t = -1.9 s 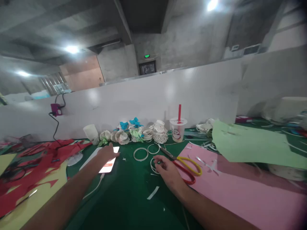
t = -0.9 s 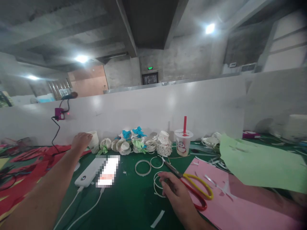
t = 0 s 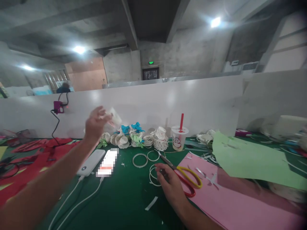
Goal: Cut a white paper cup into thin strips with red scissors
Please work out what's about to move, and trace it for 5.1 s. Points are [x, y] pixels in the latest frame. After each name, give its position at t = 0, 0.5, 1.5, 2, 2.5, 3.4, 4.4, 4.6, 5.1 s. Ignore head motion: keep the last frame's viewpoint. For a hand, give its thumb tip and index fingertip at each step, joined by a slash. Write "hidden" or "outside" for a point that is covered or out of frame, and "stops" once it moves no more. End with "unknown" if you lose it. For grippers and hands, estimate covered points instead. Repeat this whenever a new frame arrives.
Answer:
white paper cup: [114, 118] [145, 181] [144, 183] [138, 174] [133, 165] hidden [119, 162] stops
red and yellow handled scissors: [177, 171] [177, 171] [176, 172] [174, 170] [169, 169] [154, 192] [151, 205] [150, 205] [146, 206]
left hand: [109, 116]/[107, 112] [145, 192]/[148, 189] [149, 195]/[145, 172] [141, 183]/[137, 163] [134, 174]/[130, 156] unknown
right hand: [158, 171]/[156, 166] [162, 171]/[159, 165] [178, 170]/[179, 164] [179, 170]/[180, 165] [172, 169]/[171, 176] [156, 190]/[153, 204] [152, 199]/[144, 205] [151, 203]/[145, 204] [145, 206]/outside

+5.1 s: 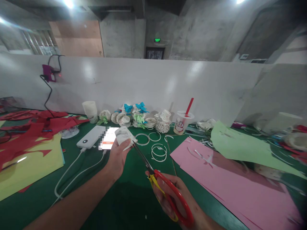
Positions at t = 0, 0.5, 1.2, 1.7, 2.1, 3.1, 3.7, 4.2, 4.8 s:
white paper cup: [125, 137] [125, 137] [125, 138] [126, 138] [125, 138] [125, 140] [124, 139] [126, 139] [131, 142]
red and yellow handled scissors: [155, 176] [155, 175] [154, 176] [157, 177] [158, 175] [163, 173] [164, 172] [164, 172] [164, 169]
left hand: [130, 139]/[127, 129] [130, 138]/[127, 129] [130, 139]/[127, 130] [130, 140]/[128, 132] [132, 141]/[124, 131] [132, 146]/[115, 132] [133, 144]/[118, 131] [136, 146]/[121, 133] [139, 148]/[126, 136]
right hand: [158, 176]/[161, 197] [154, 176]/[153, 189] [154, 177]/[151, 186] [159, 175]/[149, 175] [160, 175]/[150, 174] [167, 172]/[152, 172] [168, 168]/[156, 170] [168, 169]/[156, 170] [167, 167]/[156, 168]

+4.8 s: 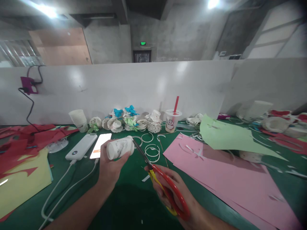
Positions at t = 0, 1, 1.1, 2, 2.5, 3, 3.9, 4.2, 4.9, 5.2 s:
red and yellow handled scissors: [153, 170] [151, 174] [150, 173] [152, 175] [151, 174] [151, 173] [150, 178] stops
left hand: [129, 152]/[115, 142] [123, 147]/[122, 141] [122, 147]/[122, 141] [124, 149]/[123, 142] [124, 150]/[123, 142] [126, 151]/[124, 143] [121, 147]/[123, 142] [123, 148]/[124, 142] stops
right hand: [155, 168]/[146, 170] [150, 174]/[143, 165] [149, 175]/[143, 165] [147, 178]/[144, 167] [148, 178]/[144, 167] [148, 175]/[145, 167] [148, 190]/[147, 169] [148, 188]/[147, 168] [150, 183]/[145, 164] [150, 184]/[146, 166]

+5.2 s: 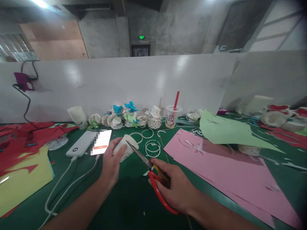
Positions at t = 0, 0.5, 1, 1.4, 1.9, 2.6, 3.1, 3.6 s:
left hand: [125, 145]/[123, 138] [126, 145]/[123, 139] [127, 147]/[123, 139] [127, 147]/[123, 139] [130, 148]/[125, 139] [121, 143]/[125, 139] stops

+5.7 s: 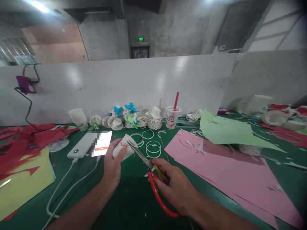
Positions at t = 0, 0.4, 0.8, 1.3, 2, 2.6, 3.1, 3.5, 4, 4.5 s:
right hand: [154, 177]/[150, 163] [153, 177]/[149, 164] [150, 178]/[150, 164] [153, 177]/[149, 164] [153, 177]/[149, 164] [152, 176]/[149, 166] [150, 178]/[149, 166] [151, 178]/[148, 166] [149, 176]/[147, 167] [149, 180]/[148, 167]

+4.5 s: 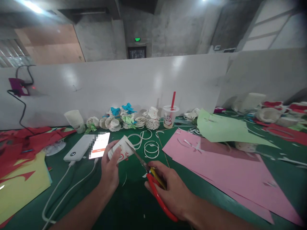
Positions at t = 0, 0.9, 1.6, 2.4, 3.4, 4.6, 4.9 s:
white paper cup: [121, 149] [123, 150] [122, 150] [122, 148] [125, 151] stops
left hand: [120, 148]/[118, 142] [124, 150]/[120, 143] [126, 151]/[121, 142] [121, 148]/[116, 136] [127, 151]/[124, 142] [129, 152]/[127, 143] [129, 152]/[127, 143]
right hand: [147, 182]/[146, 168] [147, 177]/[145, 168] [145, 177]/[144, 168] [145, 178]/[146, 167] [145, 174]/[145, 167] [145, 170]/[144, 163] [145, 169]/[144, 164]

